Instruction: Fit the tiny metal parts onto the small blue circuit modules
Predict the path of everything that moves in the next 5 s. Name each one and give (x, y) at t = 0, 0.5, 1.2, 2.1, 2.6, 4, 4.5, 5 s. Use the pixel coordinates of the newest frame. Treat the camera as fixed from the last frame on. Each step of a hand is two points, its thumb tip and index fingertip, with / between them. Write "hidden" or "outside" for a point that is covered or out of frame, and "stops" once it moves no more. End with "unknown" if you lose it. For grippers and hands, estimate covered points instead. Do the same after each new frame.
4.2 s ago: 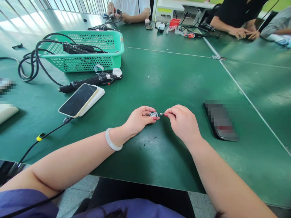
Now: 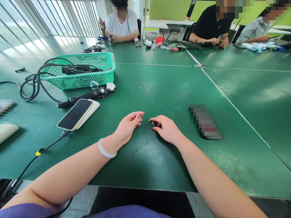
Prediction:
small blue circuit module: (139, 116) (142, 119) (147, 123) (145, 123) (143, 120) stops
left hand: (141, 115)/(144, 114) (143, 122)/(146, 115) (148, 126)/(151, 118) (150, 126)/(153, 119) (145, 121)/(147, 119) (147, 121)/(148, 121) (146, 121)/(146, 120) (147, 122)/(145, 121)
right hand: (153, 127)/(148, 121) (153, 121)/(152, 122) (150, 121)/(149, 122) (150, 121)/(149, 124) (160, 128)/(160, 127) (148, 124)/(147, 124) stops

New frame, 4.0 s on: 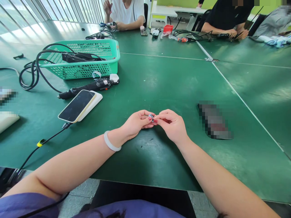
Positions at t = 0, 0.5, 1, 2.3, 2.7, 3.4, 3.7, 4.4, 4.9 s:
right hand: (154, 119)/(153, 120) (156, 119)/(152, 120) (155, 118)/(153, 118) (162, 119)/(159, 112) (163, 120)/(160, 122) (167, 119)/(161, 119) (164, 122)/(160, 123) (167, 118)/(163, 120) (165, 114)/(160, 116)

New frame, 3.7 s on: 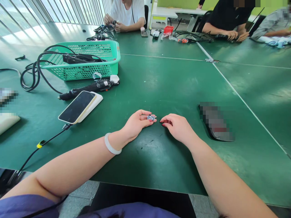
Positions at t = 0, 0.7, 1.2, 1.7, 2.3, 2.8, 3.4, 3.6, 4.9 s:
left hand: (153, 120)/(150, 114) (154, 122)/(152, 116) (154, 123)/(152, 117) (155, 123)/(153, 118) (155, 122)/(155, 118) (156, 125)/(155, 120) (148, 114)/(148, 111) (150, 115)/(150, 113) (150, 115)/(152, 113)
right hand: (164, 123)/(160, 124) (167, 119)/(164, 122) (165, 115)/(161, 117) (165, 114)/(161, 116) (161, 118)/(158, 118) (159, 120)/(150, 122) (156, 117)/(154, 118) (157, 115)/(155, 119) (169, 119)/(164, 119)

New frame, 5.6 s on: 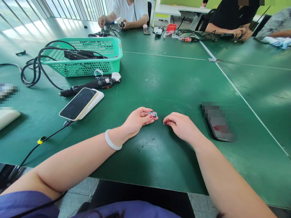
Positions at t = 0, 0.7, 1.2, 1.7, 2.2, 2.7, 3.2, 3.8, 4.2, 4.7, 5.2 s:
small blue circuit module: (153, 114) (154, 117) (155, 119) (155, 120) (155, 119) (153, 115) (119, 119) (82, 126) (82, 129) (148, 111) (152, 109)
tiny slotted metal clip: (165, 123) (166, 122) (166, 118) (157, 120) (155, 118) (154, 115) hidden hidden hidden hidden hidden
left hand: (152, 115)/(152, 112) (155, 119)/(153, 114) (156, 123)/(157, 117) (156, 124)/(158, 118) (155, 122)/(157, 113) (154, 115)/(155, 111) (124, 121)/(123, 118) (89, 127)/(88, 123) (89, 132)/(88, 126) (151, 112)/(150, 110) (156, 110)/(154, 108)
right hand: (169, 122)/(164, 124) (170, 122)/(167, 123) (172, 117)/(168, 121) (163, 119)/(158, 122) (159, 120)/(157, 119) (155, 117)/(154, 117) (158, 118)/(160, 116) (159, 117)/(159, 114) (159, 116)/(159, 115) (163, 117)/(157, 116) (158, 116)/(154, 107)

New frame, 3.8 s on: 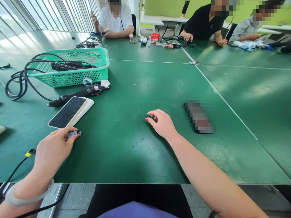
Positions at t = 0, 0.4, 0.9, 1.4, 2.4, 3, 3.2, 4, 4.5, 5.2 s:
small blue circuit module: (73, 134) (73, 137) (135, 114) (139, 112) (141, 115) (140, 115) (141, 116) (141, 117) (132, 109) (137, 114)
left hand: (80, 134)/(79, 130) (81, 139)/(79, 134) (137, 114)/(137, 113) (142, 112)/(140, 111) (144, 119)/(145, 110) (145, 118)/(144, 114) (145, 119)/(145, 114) (144, 121)/(145, 114) (134, 110)/(135, 108) (137, 113)/(139, 109)
right hand: (146, 118)/(147, 116) (146, 118)/(146, 117) (150, 118)/(146, 118) (146, 117)/(143, 109) (144, 114)/(144, 114) (143, 115)/(144, 117) (143, 115)/(145, 118) (144, 115)/(144, 118) (147, 117)/(146, 115) (155, 117)/(148, 119)

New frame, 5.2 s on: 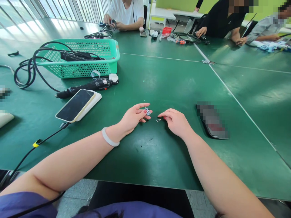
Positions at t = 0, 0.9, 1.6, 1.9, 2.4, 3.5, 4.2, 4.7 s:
small blue circuit module: (147, 111) (145, 109) (146, 110) (146, 110) (148, 111) (147, 110) (151, 115) (151, 117)
tiny metal contact piece: (148, 119) (148, 119) (148, 119) (148, 119) (155, 113) (152, 114) (154, 113) hidden
left hand: (148, 110)/(149, 107) (144, 110)/(145, 106) (146, 111)/(146, 107) (146, 112)/(145, 108) (147, 113)/(147, 110) (145, 111)/(146, 108) (149, 117)/(150, 113) (151, 119)/(151, 116)
right hand: (166, 116)/(157, 118) (151, 118)/(148, 120) (152, 117)/(149, 120) (150, 118)/(149, 119) (158, 114)/(156, 116) (153, 115)/(151, 115) (157, 115)/(156, 115) (160, 117)/(150, 106)

